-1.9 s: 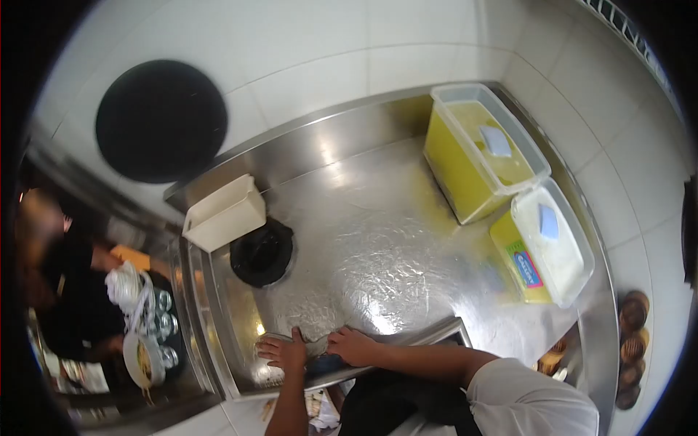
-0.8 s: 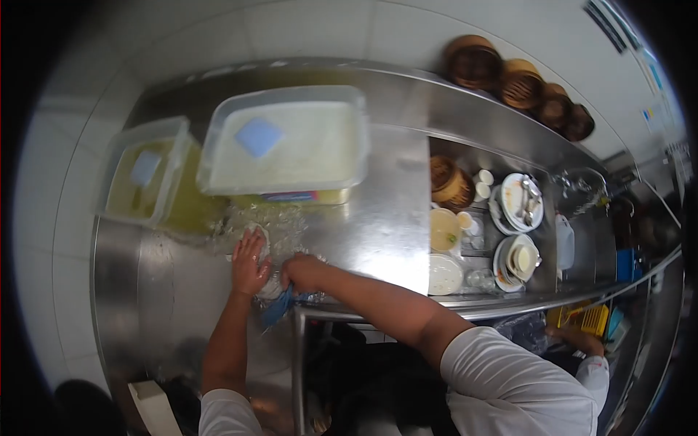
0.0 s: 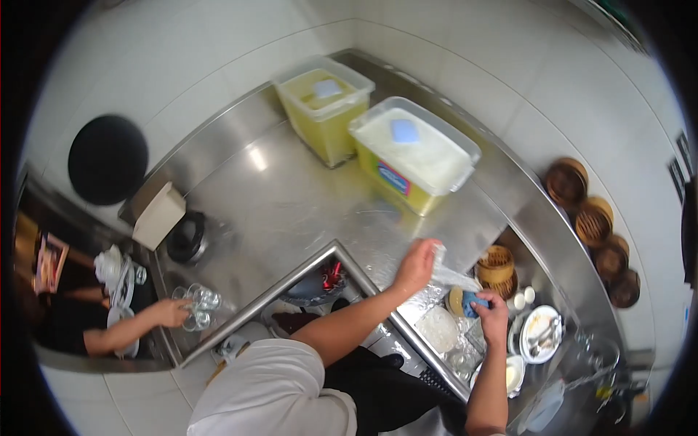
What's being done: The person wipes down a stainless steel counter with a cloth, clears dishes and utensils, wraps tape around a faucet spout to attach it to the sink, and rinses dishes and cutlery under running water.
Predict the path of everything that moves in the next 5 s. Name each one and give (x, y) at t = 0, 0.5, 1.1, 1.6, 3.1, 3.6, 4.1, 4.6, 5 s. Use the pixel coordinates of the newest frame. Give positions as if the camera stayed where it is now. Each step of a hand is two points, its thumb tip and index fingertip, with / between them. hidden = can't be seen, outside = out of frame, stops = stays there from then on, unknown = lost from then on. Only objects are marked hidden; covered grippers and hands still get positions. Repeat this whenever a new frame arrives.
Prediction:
blue and white cloths: (462, 292) (270, 257) (337, 246) (444, 321) (389, 234) (389, 234) (389, 234) (382, 239) (448, 279)
plastic tub of yellow liquid: (325, 109) (325, 109) (325, 109) (325, 109) (347, 80) stops
labelled tub of foamy liquid: (412, 155) (412, 155) (412, 155) (412, 155) (415, 154) (412, 145) (415, 135) stops
left hand: (429, 249)/(434, 240) (230, 227)/(224, 224) (334, 201)/(335, 182) (446, 289)/(459, 293) (338, 72)/(323, 70) (355, 105)/(344, 116) (371, 102)/(361, 116) (371, 232)/(370, 219) (406, 273)/(406, 268)
right hand: (470, 304)/(474, 295) (276, 244)/(271, 238) (342, 230)/(342, 221) (449, 309)/(457, 307) (439, 183)/(448, 177) (430, 168)/(436, 164) (435, 156)/(439, 160) (373, 242)/(369, 210) (442, 266)/(446, 255)

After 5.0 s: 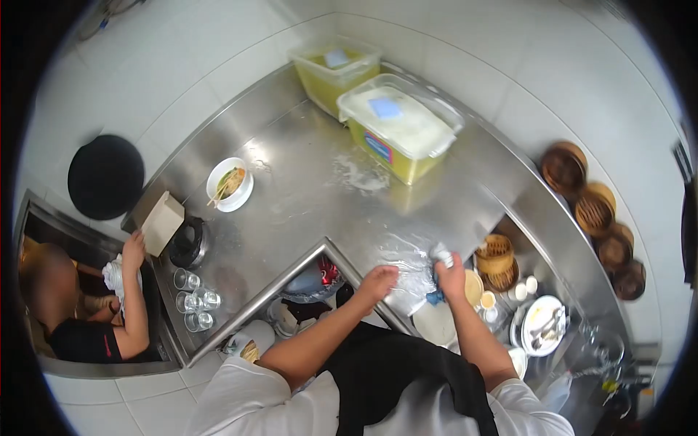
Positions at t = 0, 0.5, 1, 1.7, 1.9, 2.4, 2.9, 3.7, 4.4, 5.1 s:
blue and white cloths: (440, 272) (465, 262) (290, 225) (272, 228) (295, 198) (391, 248) (470, 310) (381, 261) stops
stack of white dishes with spoons: hidden hidden hidden hidden hidden hidden (238, 232) (238, 232) (247, 217) (280, 158)
left hand: (393, 268)/(394, 263) (428, 246)/(427, 244) (261, 218)/(262, 213) (263, 207)/(255, 197) (299, 171)/(301, 158) (428, 226)/(438, 222) (481, 284)/(482, 277) (188, 332)/(178, 327) (186, 299)/(169, 295) (192, 298)/(179, 292)
right hand: (432, 259)/(436, 248) (495, 257)/(493, 245) (293, 220)/(288, 211) (270, 234)/(269, 222) (292, 200)/(295, 190) (403, 246)/(411, 236) (481, 306)/(481, 295) (231, 303)/(227, 301) (254, 245)/(252, 246) (234, 238)/(228, 227)

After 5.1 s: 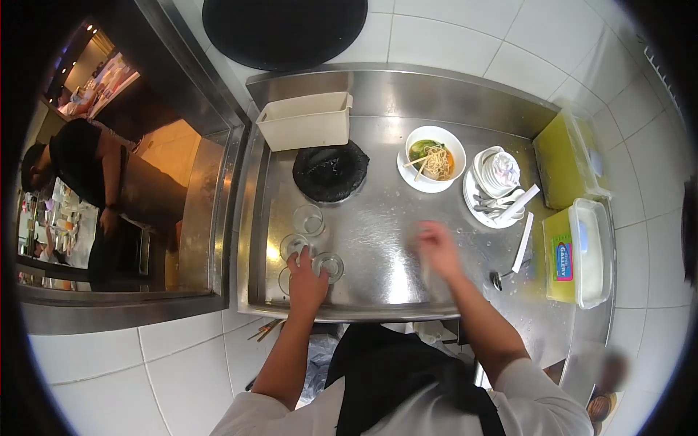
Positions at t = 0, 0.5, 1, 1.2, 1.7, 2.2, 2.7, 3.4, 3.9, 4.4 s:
blue and white cloths: (504, 350) (504, 350) (504, 350) (504, 350) (504, 350) (504, 350) (501, 349) (510, 348) (509, 314) (513, 311)
bunch of three drinking glasses: (308, 265) (306, 257) (409, 230) (436, 215) (449, 200) (453, 205) stops
single drinking glass: (309, 221) (356, 230) (535, 298) (542, 263) (543, 216) stops
white paper chopstick sleeve: (523, 242) (523, 242) (523, 242) (523, 242) (527, 232) (511, 301) (338, 355) hidden hidden hidden
pair of wooden chopsticks: (420, 165) (420, 165) (420, 165) (420, 165) (420, 165) (420, 165) (420, 165) (420, 165) (432, 158) (390, 152)
left hand: (322, 267)/(304, 245) (315, 260)/(314, 251) (427, 235)/(432, 230) (455, 222)/(461, 214) (470, 209)/(470, 198) (503, 286)/(518, 269) (334, 387)/(328, 383) (337, 351)/(336, 345) (441, 177)/(439, 165) (410, 157)/(405, 159)
right hand: (425, 243)/(424, 223) (374, 243)/(374, 238) (537, 309)/(539, 307) (549, 275)/(549, 275) (538, 241)/(547, 240) (524, 309)/(524, 307) (507, 348)/(512, 336) (519, 355)/(520, 349) (507, 303)/(511, 296) (512, 214)/(515, 224)

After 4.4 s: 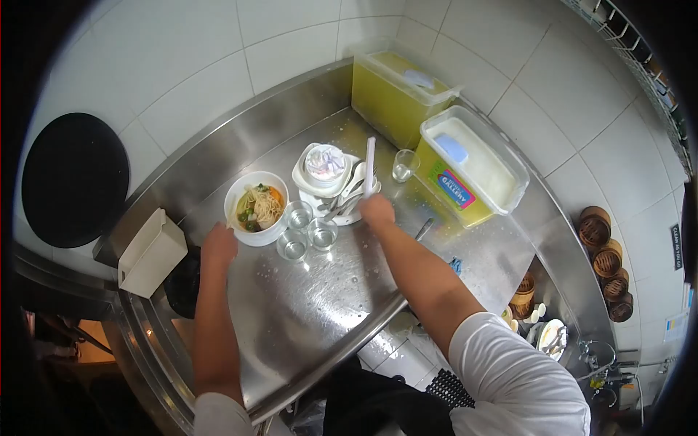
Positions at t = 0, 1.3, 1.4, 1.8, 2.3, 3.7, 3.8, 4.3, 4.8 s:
blue and white cloths: (454, 266) (454, 266) (454, 266) (433, 281) (409, 283) (265, 368) (257, 372) (251, 395) (261, 383)
white paper chopstick sleeve: (370, 167) (283, 398) hidden hidden hidden hidden hidden hidden hidden
pair of wooden chopsticks: (225, 229) (265, 416) hidden hidden hidden hidden hidden hidden hidden
left hand: (231, 229)/(230, 232) (276, 399)/(271, 400) (274, 412)/(271, 410) (348, 398)/(348, 391) (404, 302)/(395, 271) (275, 379)/(263, 364) (274, 379)/(263, 362) (228, 419)/(214, 400) (213, 417)/(207, 414)
right hand: (361, 196)/(374, 200) (472, 379)/(469, 374) (473, 327)/(471, 322) (456, 285)/(456, 273) (428, 289)/(418, 272) (349, 208)/(349, 192) (313, 284)/(304, 258) (276, 382)/(270, 376) (277, 359)/(272, 351)

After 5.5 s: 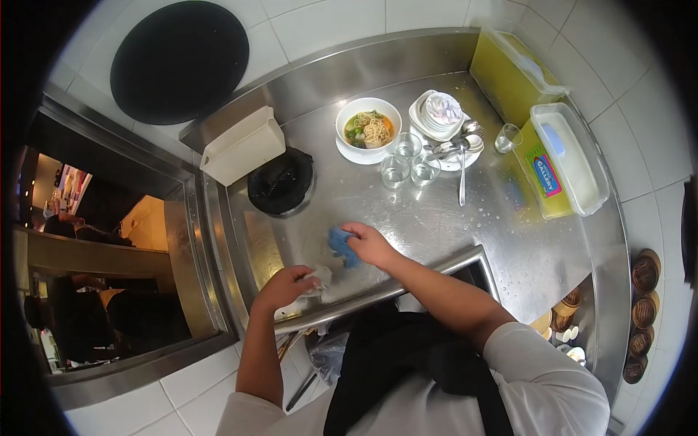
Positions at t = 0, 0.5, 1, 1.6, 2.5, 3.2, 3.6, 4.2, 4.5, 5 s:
blue and white cloths: (336, 254) (312, 283) (307, 261) (426, 242) (544, 261) (584, 316) (567, 336) (578, 325) (542, 319) (390, 286)
left hand: (313, 277)/(310, 270) (298, 282)/(286, 266) (297, 232)/(272, 228) (435, 219)/(437, 201) (563, 247)/(566, 244) (596, 304)/(593, 302) (561, 310)/(562, 315) (581, 327)/(572, 327) (572, 323)/(569, 319) (371, 285)/(365, 270)
right hand: (347, 242)/(336, 231) (342, 283)/(332, 263) (329, 283)/(329, 278) (436, 248)/(433, 243) (547, 272)/(544, 269) (586, 321)/(587, 318) (580, 328)/(580, 330) (589, 314)/(583, 316) (576, 291)/(566, 293) (382, 283)/(375, 272)

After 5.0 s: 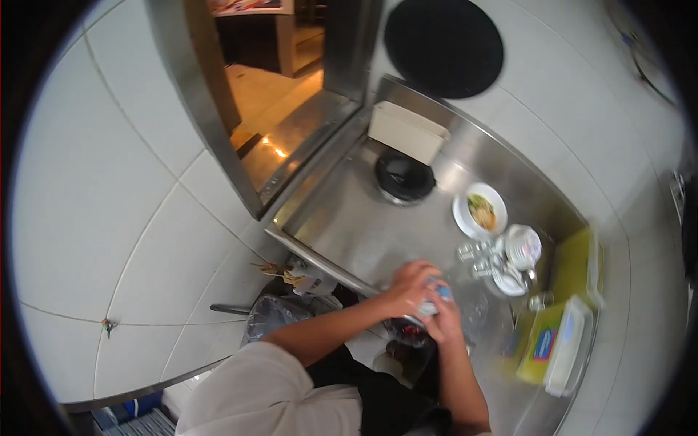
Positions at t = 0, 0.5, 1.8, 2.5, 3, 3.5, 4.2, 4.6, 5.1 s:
blue and white cloths: (436, 299) (267, 183) (313, 122) (364, 112) (284, 229) (441, 383) (430, 295) (329, 232) (375, 196)
left hand: (429, 286)/(435, 273) (304, 218)/(303, 214) (305, 215)/(305, 214) (303, 215)/(304, 216) (276, 247)/(278, 243) (422, 363)/(427, 366) (406, 251)/(400, 249) (337, 243)/(318, 228) (381, 206)/(380, 184)
right hand: (435, 292)/(433, 283) (277, 189)/(272, 178) (316, 132)/(314, 125) (358, 119)/(363, 112) (295, 242)/(289, 228) (438, 392)/(450, 374) (452, 315)/(461, 312) (343, 259)/(344, 253) (352, 229)/(347, 228)

